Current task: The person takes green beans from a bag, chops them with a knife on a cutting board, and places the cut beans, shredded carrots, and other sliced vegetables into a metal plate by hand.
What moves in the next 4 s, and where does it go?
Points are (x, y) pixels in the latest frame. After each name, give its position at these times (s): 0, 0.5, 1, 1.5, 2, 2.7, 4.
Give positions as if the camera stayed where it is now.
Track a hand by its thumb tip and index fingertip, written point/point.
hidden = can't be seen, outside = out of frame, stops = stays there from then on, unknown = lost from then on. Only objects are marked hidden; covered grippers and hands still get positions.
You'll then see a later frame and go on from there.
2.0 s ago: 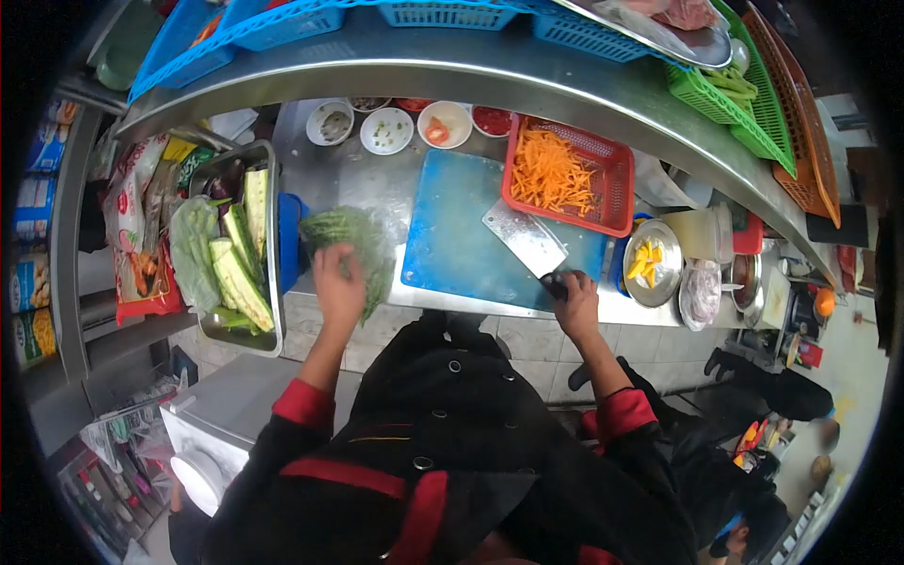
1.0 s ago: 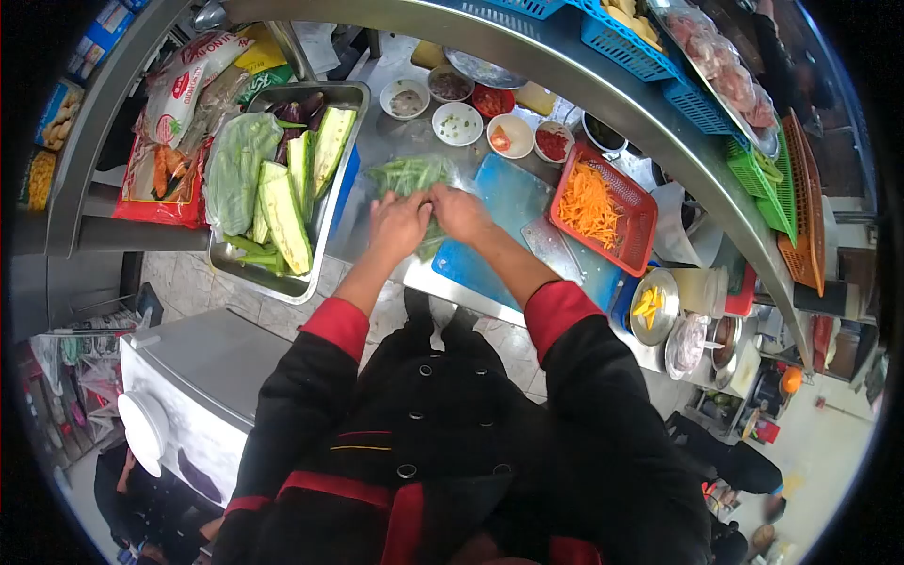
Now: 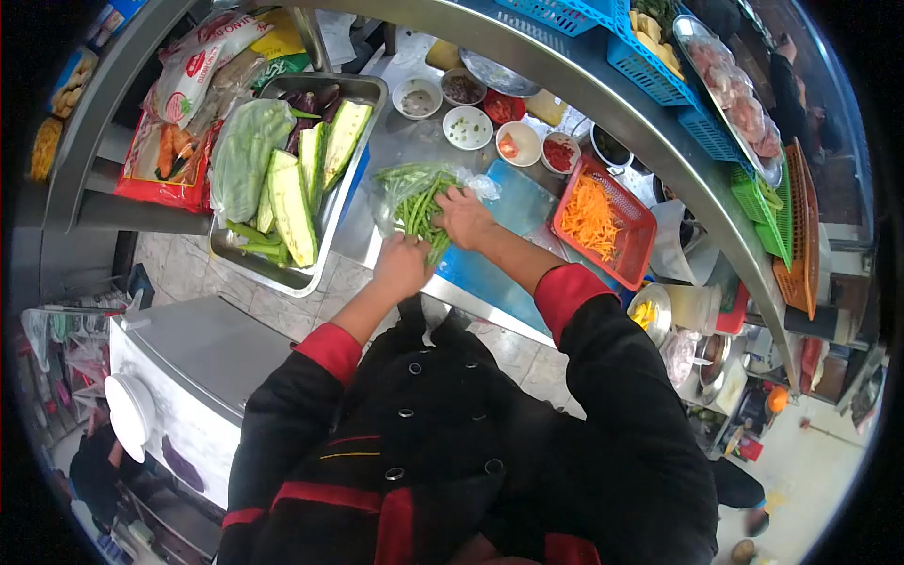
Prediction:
cleaver with brown handle: (556, 272) (556, 272) (556, 272) (556, 272) (556, 272) (556, 272) (591, 298)
handful of green beans: hidden (437, 190) (483, 205) (526, 246) (538, 267) (538, 267) (506, 239)
left hand: (424, 257)/(425, 248) (391, 259)/(394, 256) (441, 193)/(453, 180) (504, 194)/(499, 199) (522, 230)/(515, 244) (528, 245)/(519, 238) (514, 260)/(525, 250)
right hand: (451, 225)/(440, 222) (452, 205)/(441, 189) (493, 237)/(482, 223) (528, 267)/(539, 243) (557, 257)/(549, 247) (538, 251)/(545, 242) (589, 353)/(598, 333)

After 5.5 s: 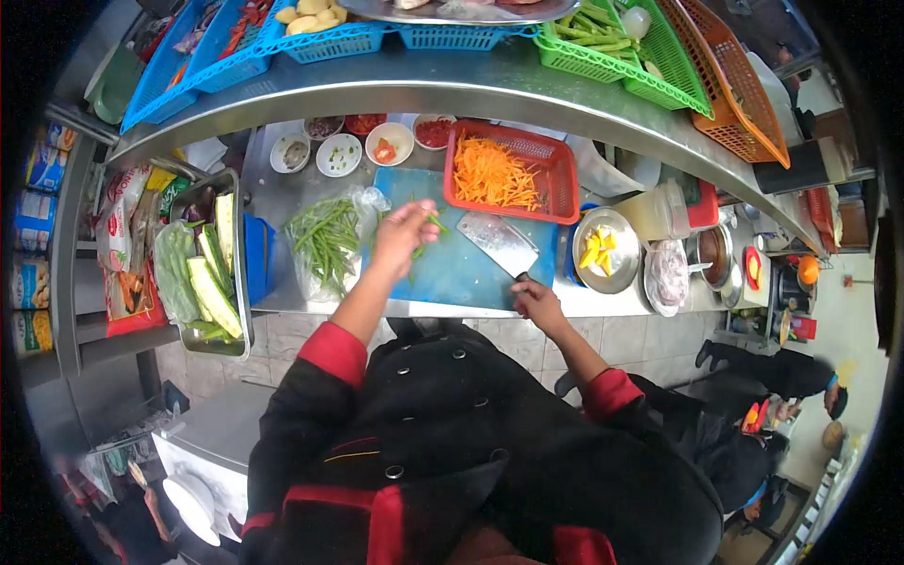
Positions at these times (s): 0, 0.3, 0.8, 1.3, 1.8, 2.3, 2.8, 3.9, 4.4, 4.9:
cleaver with brown handle: (501, 247) (528, 250) stops
handful of green beans: (421, 237) (387, 240) stops
left hand: (425, 201)/(431, 202) (421, 250)/(411, 230) (461, 224)/(447, 218) (470, 208)/(474, 211) (456, 238)/(460, 230) (490, 244)/(497, 230) (493, 247)/(499, 245) (447, 231)/(438, 227) (417, 221)/(406, 216) (407, 253)/(404, 248)
right hand: (518, 290)/(513, 288) (507, 277)/(501, 277) (467, 250)/(468, 251) (494, 218)/(493, 221) (572, 271)/(567, 267) (496, 241)/(498, 238) (506, 248)/(500, 257) (630, 247)/(628, 248) (475, 236)/(474, 240) (417, 244)/(422, 236)

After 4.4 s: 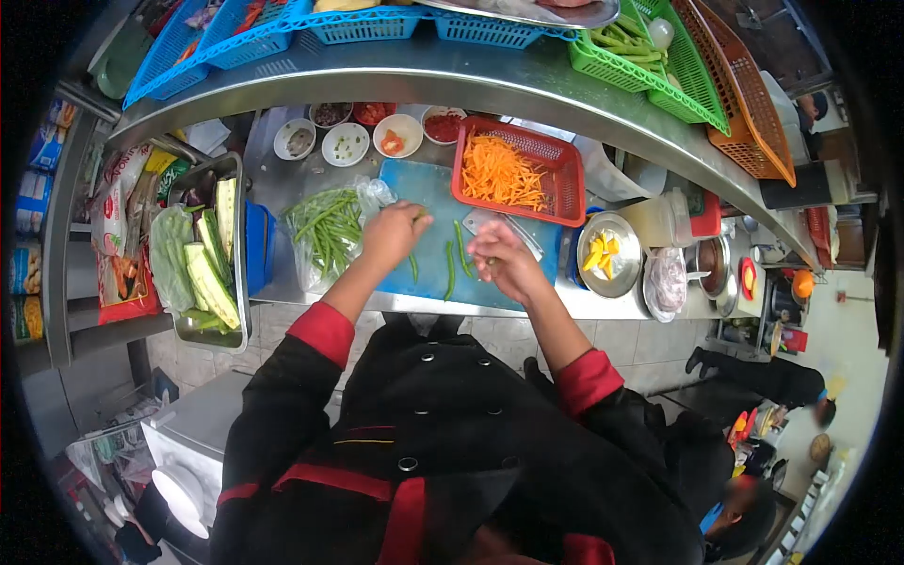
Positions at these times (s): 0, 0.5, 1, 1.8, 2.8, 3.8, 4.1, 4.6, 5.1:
left hand: (425, 215)/(414, 210) (416, 248)/(412, 243) (299, 273)/(304, 269) (402, 249)/(407, 244) (452, 196)/(457, 199) (418, 185)/(430, 181) (389, 185)/(401, 187) (459, 190)/(466, 194) (402, 228)/(390, 219)
right hand: (486, 235)/(485, 239) (426, 240)/(432, 232) (287, 152)/(299, 150) (405, 218)/(411, 215) (473, 216)/(470, 218) (452, 246)/(449, 244) (441, 232)/(448, 232) (483, 205)/(482, 207) (564, 275)/(572, 282)

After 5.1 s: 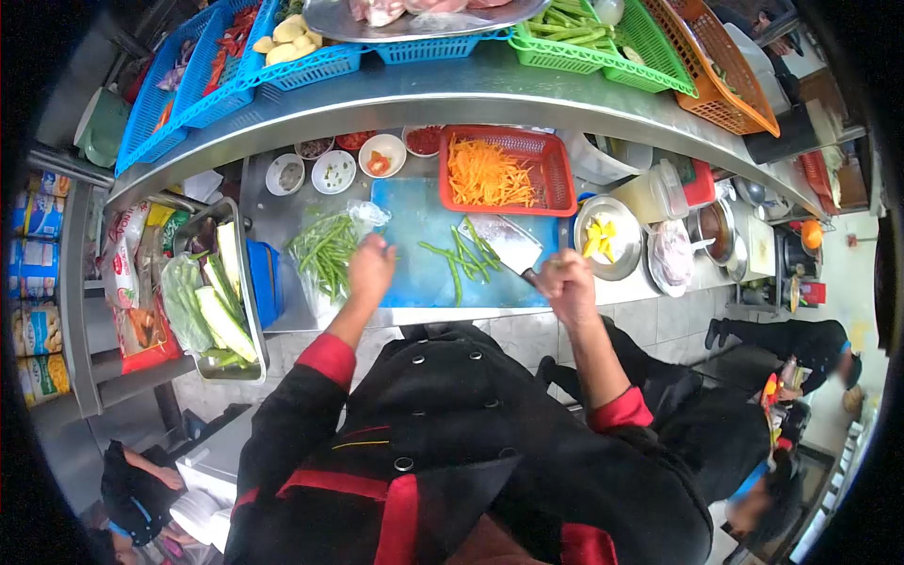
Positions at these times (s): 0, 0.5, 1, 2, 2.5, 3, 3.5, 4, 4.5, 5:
left hand: (399, 244)/(386, 237) (391, 281)/(368, 270) (403, 241)/(395, 239) (397, 282)/(384, 275) (401, 237)/(402, 232) (427, 224)/(433, 204) (443, 229)/(449, 211) (407, 197)/(415, 195) (358, 227)/(353, 216) (320, 252)/(317, 244)
right hand: (557, 267)/(566, 272) (321, 179)/(322, 171) (430, 243)/(433, 245) (497, 268)/(490, 266) (438, 249)/(443, 250) (453, 239)/(460, 230) (463, 231)/(466, 224) (488, 252)/(485, 252) (429, 233)/(435, 223) (316, 220)/(323, 218)

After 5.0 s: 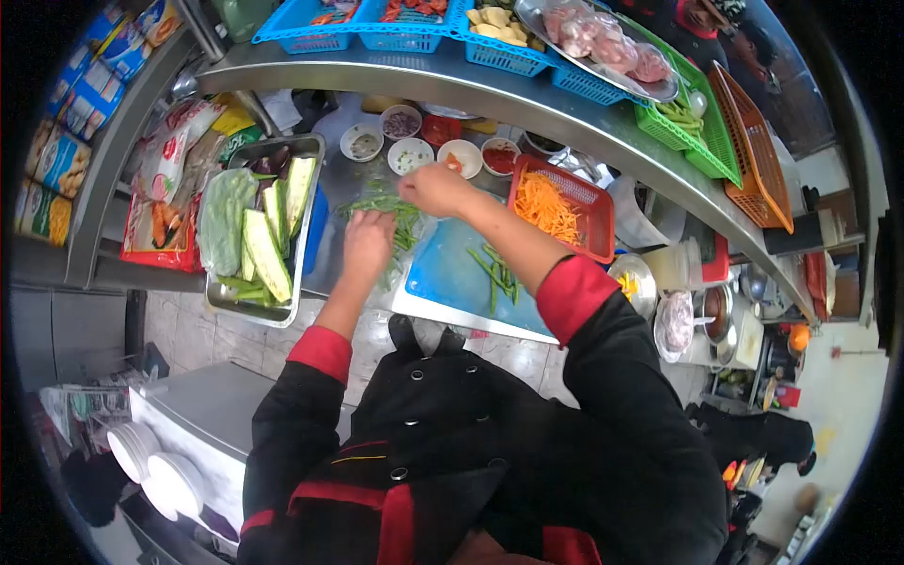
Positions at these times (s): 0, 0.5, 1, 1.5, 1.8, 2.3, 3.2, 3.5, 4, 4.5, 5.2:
left hand: (391, 220)/(390, 212) (460, 229)/(453, 214) (468, 230)/(470, 233) (386, 250)/(368, 242) (416, 272)/(402, 254) (438, 265)/(440, 250) (469, 221)/(465, 217) (347, 163)/(334, 153) (354, 148)/(354, 142) (388, 105)/(386, 100) (377, 241)/(364, 222)
right hand: (404, 189)/(408, 190) (469, 217)/(472, 210) (628, 283)/(622, 280) (456, 178)/(458, 168) (463, 218)/(444, 203) (510, 237)/(516, 239) (563, 267)/(564, 264) (499, 235)/(505, 229) (455, 205)/(459, 200) (447, 150)/(451, 143) (369, 184)/(372, 163)

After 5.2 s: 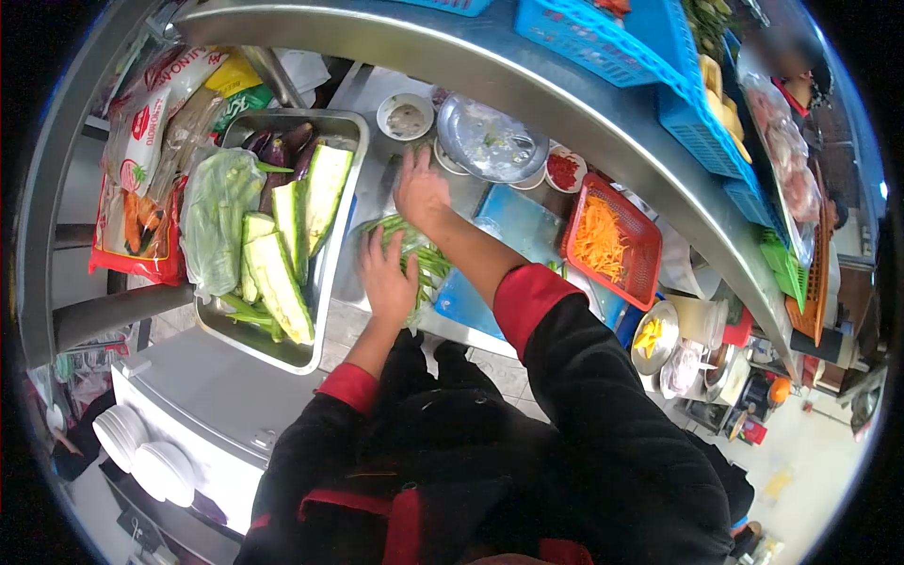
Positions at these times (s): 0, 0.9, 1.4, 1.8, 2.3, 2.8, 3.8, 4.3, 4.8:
cleaver with brown handle: (587, 311) (587, 311) (587, 311) (587, 311) (581, 310) (609, 350) (599, 331) (592, 336) (592, 334)
handful of green beans: (542, 299) (542, 299) (542, 299) (542, 299) (542, 299) (533, 286) (532, 286) (534, 283) (523, 274)
left hand: (413, 254)/(399, 229) (412, 257)/(398, 230) (423, 159)/(400, 140) (415, 165)/(410, 166) (561, 230)/(551, 221) (538, 314)/(552, 306) (574, 329)/(582, 321) (556, 310)/(573, 298) (545, 312)/(551, 304)
right hand: (408, 176)/(415, 149) (466, 128)/(472, 122) (529, 200)/(529, 182) (587, 345)/(588, 334) (590, 358)/(600, 341) (614, 396)/(624, 383) (614, 369)/(619, 360) (601, 375)/(607, 368) (600, 375)/(608, 367)

